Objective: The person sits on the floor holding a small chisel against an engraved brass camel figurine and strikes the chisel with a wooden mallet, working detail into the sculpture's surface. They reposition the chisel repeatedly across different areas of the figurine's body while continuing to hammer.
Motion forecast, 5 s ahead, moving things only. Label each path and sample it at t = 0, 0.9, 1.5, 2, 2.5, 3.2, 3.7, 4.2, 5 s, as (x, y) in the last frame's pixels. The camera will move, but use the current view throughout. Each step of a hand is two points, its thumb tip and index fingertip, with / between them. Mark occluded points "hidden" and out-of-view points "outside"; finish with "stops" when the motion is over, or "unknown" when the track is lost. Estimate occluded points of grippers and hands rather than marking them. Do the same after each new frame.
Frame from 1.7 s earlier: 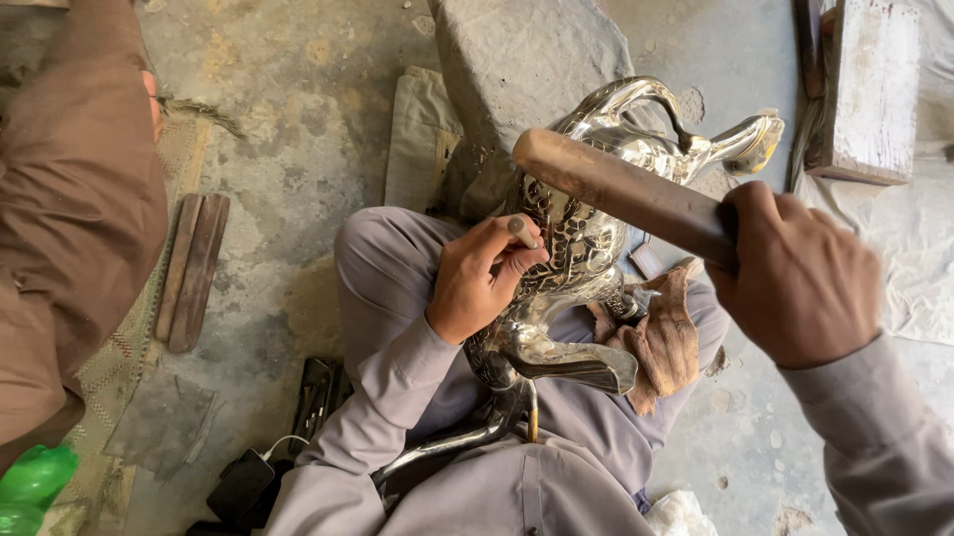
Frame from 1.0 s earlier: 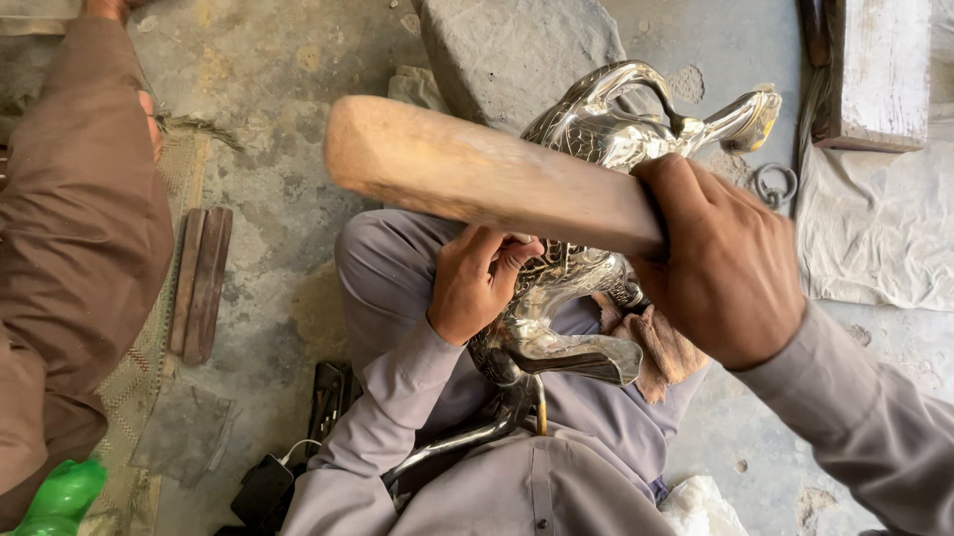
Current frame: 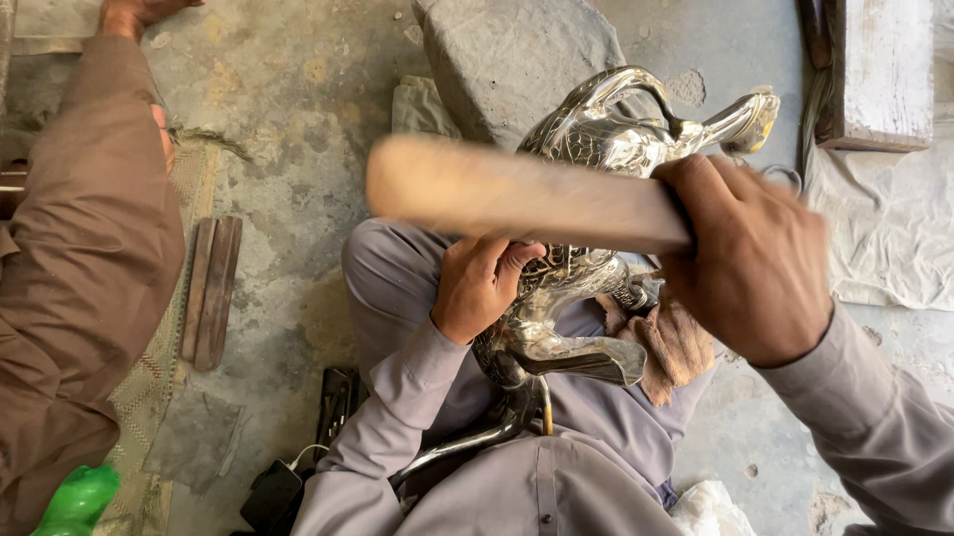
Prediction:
wooden mallet stick: (581, 205) (572, 202) (617, 211) (599, 214) (626, 187) (635, 188) (615, 181) (566, 177) (598, 193)
right hand: (667, 225)/(672, 184) (659, 226)/(667, 203) (656, 191)/(668, 189) (658, 203)/(677, 190) (664, 243)/(704, 176) (640, 170)/(641, 154) (638, 162)/(641, 148) (636, 193)/(626, 152) (648, 187)/(634, 154)

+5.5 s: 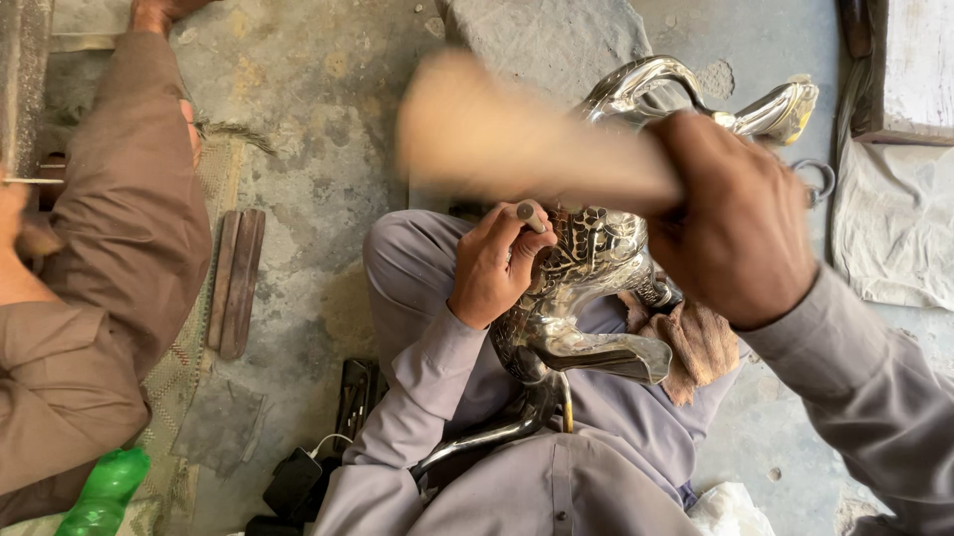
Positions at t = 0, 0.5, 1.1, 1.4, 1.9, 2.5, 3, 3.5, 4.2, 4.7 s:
wooden mallet stick: (596, 161) (694, 121) (615, 121) (578, 146) (625, 214) (728, 340) (745, 325) (745, 333) (754, 343) (768, 335)
small metal chisel: (534, 220) (533, 219) (523, 219) (520, 220) (459, 258) (402, 294) (475, 366) (426, 328) (431, 273) (480, 225)
left hand: (553, 231)/(541, 223) (552, 229)/(540, 220) (543, 226)/(529, 221) (541, 228)/(527, 221) (532, 236)/(527, 229) (421, 296)/(410, 279) (487, 375)/(488, 348) (443, 327)/(437, 308) (452, 284)/(439, 262) (506, 245)/(490, 218)
right hand: (662, 189)/(657, 145) (651, 179)/(671, 148) (632, 172)/(652, 143) (633, 180)/(649, 142) (666, 185)/(672, 191) (687, 348)/(693, 351) (693, 330)/(696, 331) (693, 338)/(696, 338) (703, 354)/(705, 356) (717, 342)/(728, 342)

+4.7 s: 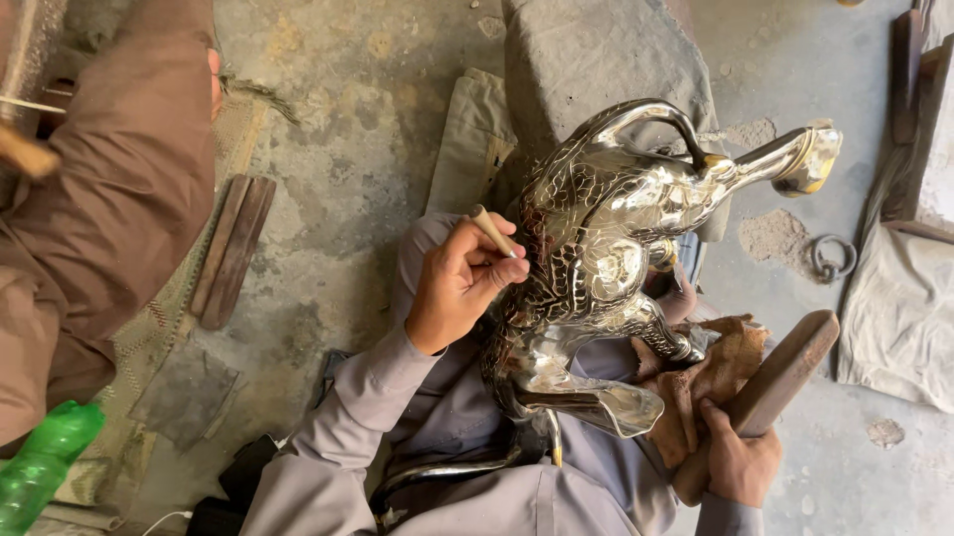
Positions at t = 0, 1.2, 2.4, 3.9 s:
wooden mallet stick: (760, 400) (717, 203) (668, 214) (580, 207)
small metal chisel: (499, 240) (538, 245) (533, 251) (521, 246)
left hand: (521, 266)/(510, 234) (560, 265)/(545, 257) (551, 266)/(541, 256) (537, 263)/(527, 253)
right hand: (708, 398)/(718, 400) (750, 212)/(752, 177) (666, 210)/(666, 177) (649, 225)/(637, 186)

